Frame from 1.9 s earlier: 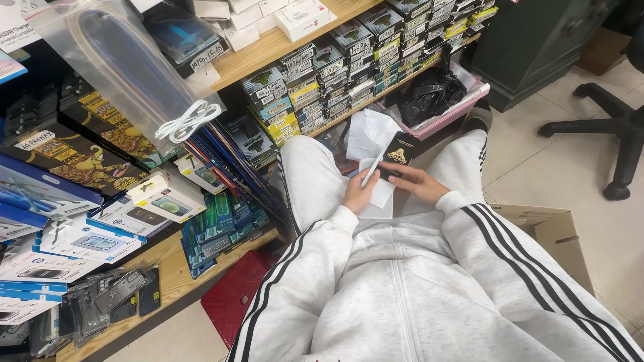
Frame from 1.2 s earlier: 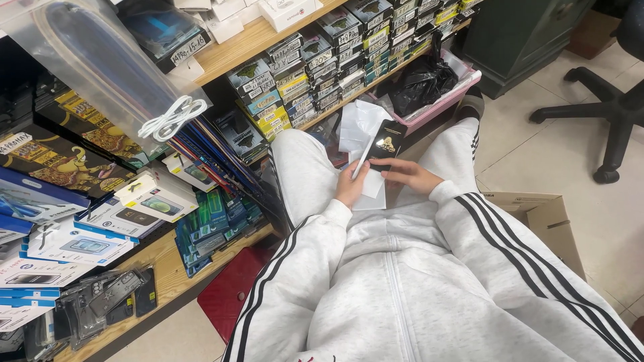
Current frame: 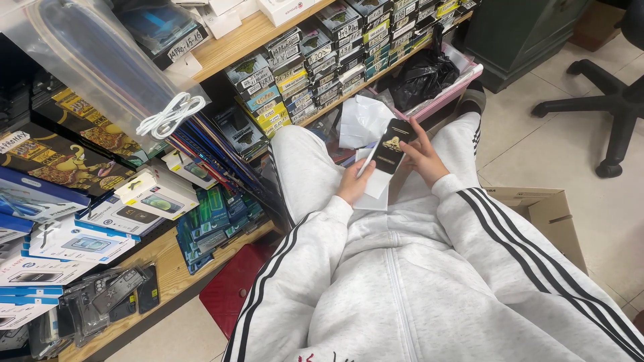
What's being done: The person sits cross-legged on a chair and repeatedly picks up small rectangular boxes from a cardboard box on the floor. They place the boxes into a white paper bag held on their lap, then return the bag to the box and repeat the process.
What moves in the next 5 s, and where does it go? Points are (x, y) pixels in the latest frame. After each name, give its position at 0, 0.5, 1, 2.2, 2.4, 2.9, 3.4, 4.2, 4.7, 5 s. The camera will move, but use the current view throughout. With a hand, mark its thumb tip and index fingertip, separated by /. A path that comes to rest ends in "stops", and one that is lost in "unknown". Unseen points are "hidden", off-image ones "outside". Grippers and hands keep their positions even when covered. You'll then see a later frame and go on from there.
right hand: (400, 143)/(409, 120) (382, 161)/(376, 146) (378, 168)/(369, 153) (391, 151)/(389, 133) (380, 168)/(370, 163) (396, 145)/(405, 121) (390, 153)/(388, 134) (389, 150)/(391, 126) (386, 157)/(380, 141) (396, 149)/(398, 127)

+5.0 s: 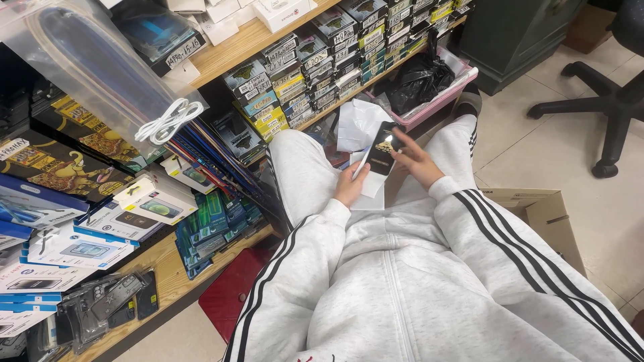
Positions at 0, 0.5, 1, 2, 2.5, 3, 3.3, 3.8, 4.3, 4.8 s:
right hand: (393, 152)/(394, 130) (386, 159)/(378, 153) (375, 172)/(368, 159) (390, 153)/(392, 129) (379, 169)/(371, 167) (393, 149)/(393, 130) (382, 165)/(375, 166) (391, 151)/(400, 126) (385, 155)/(385, 132) (377, 175)/(367, 161)

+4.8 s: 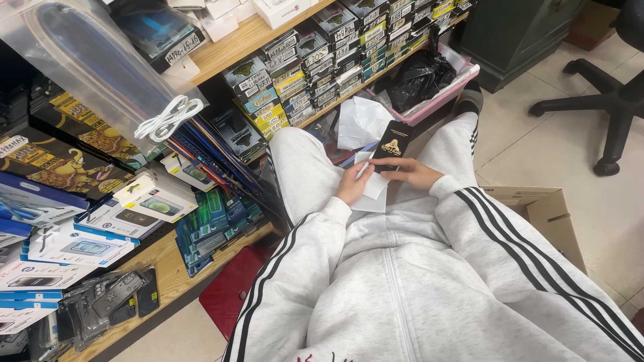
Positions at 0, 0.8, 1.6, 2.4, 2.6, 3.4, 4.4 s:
stack of black screen protectors with gold logo: (389, 149) (380, 141) (375, 139) (384, 147) (389, 149) (392, 152) (379, 142)
left hand: (375, 164)/(377, 161) (368, 159)/(370, 158) (365, 156)/(364, 155) (373, 162)/(372, 160) (377, 163)/(378, 162) (379, 165)/(380, 164) (367, 159)/(367, 157)
right hand: (378, 172)/(368, 158) (377, 171)/(369, 167) (381, 168)/(372, 167) (379, 168)/(371, 159) (391, 149)/(394, 127) (395, 152)/(400, 124) (380, 173)/(369, 166)

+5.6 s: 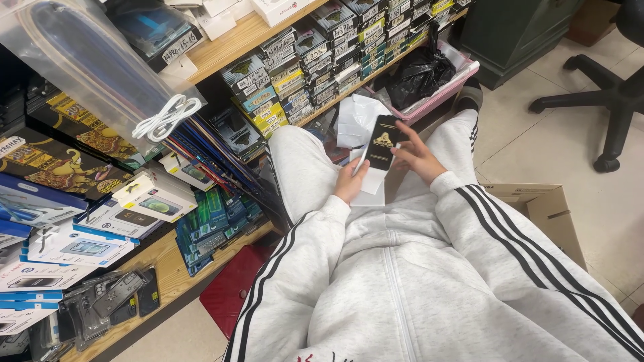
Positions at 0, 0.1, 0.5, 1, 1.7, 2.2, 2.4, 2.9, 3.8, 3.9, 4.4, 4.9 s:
stack of black screen protectors with gold logo: (382, 142) (388, 146) (384, 143) (387, 147) (387, 146) (387, 146) (383, 143) (383, 143) (386, 148) (397, 136) (399, 129) (391, 141)
right hand: (391, 150)/(395, 123) (393, 146)/(405, 117) (378, 174)/(368, 159) (387, 155)/(387, 129) (384, 160)/(380, 137) (392, 147)/(401, 119) (380, 167)/(371, 148) (397, 141)/(411, 115) (389, 147)/(390, 147) (405, 138)/(408, 138) (402, 141)/(405, 132) (396, 148)/(399, 130)

